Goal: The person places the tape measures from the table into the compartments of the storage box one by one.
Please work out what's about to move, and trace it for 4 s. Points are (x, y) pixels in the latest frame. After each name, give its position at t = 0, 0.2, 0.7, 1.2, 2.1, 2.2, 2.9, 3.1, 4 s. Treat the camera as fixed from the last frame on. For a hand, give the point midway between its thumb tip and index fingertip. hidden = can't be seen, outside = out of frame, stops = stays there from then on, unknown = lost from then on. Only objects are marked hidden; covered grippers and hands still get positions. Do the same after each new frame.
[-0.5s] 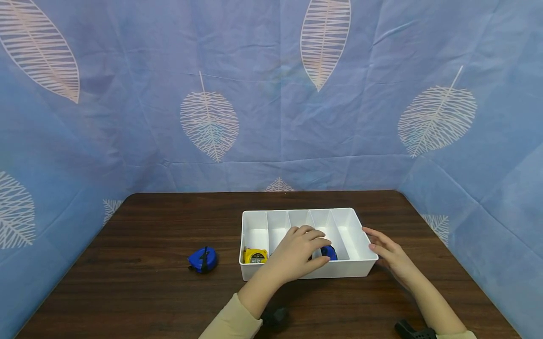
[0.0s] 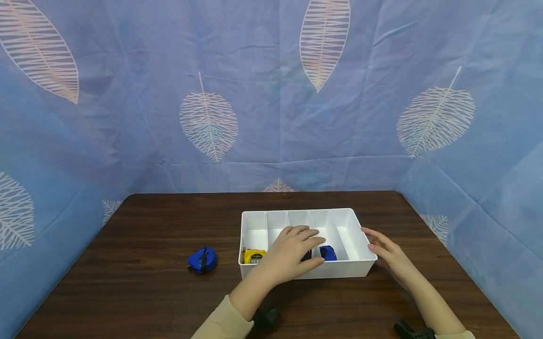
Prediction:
left hand: (331, 250) (330, 251) (322, 253) (312, 253) (288, 253) (285, 253) (261, 252) (256, 249) (230, 248)

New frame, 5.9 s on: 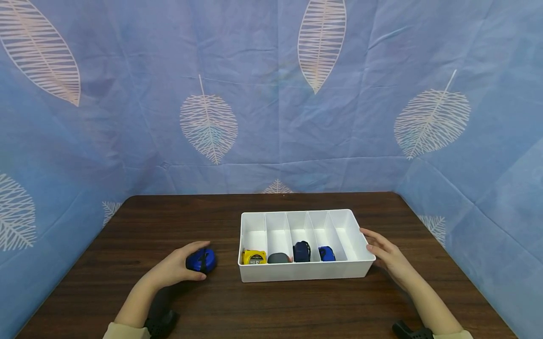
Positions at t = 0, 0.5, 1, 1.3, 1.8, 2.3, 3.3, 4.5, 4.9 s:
blue tape measure with black strap: (202, 261) (202, 260) (201, 262) (201, 262) (200, 262) (200, 259) (204, 251) (216, 240) (222, 236)
left hand: (215, 257) (215, 258) (214, 260) (213, 262) (214, 262) (213, 259) (218, 253) (232, 241) (238, 237)

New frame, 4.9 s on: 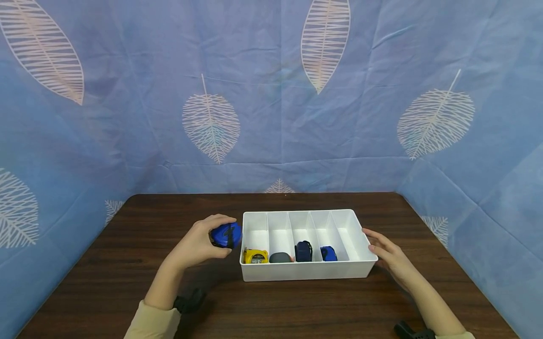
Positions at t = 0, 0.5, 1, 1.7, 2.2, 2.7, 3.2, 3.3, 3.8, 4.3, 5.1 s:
blue tape measure with black strap: (226, 235) (236, 231) (247, 228) (260, 226) (270, 226) (282, 228) (293, 229) (295, 229) (310, 235) (323, 238) (340, 241)
left hand: (240, 236) (249, 233) (260, 228) (273, 227) (283, 227) (295, 229) (306, 230) (309, 230) (323, 236) (336, 239) (352, 243)

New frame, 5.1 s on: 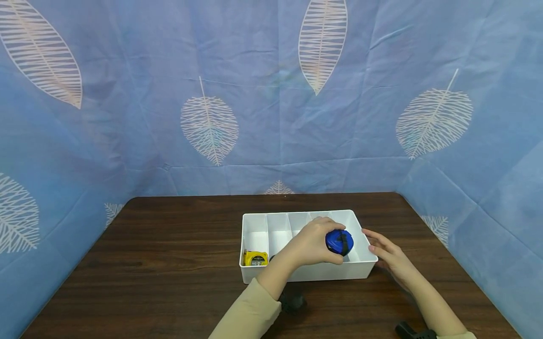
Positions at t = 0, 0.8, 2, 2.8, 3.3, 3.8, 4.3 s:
blue tape measure with black strap: (339, 242) (348, 242) (354, 248) (356, 253) (358, 257) stops
left hand: (351, 244) (359, 242) (367, 248) (370, 253) (369, 259) stops

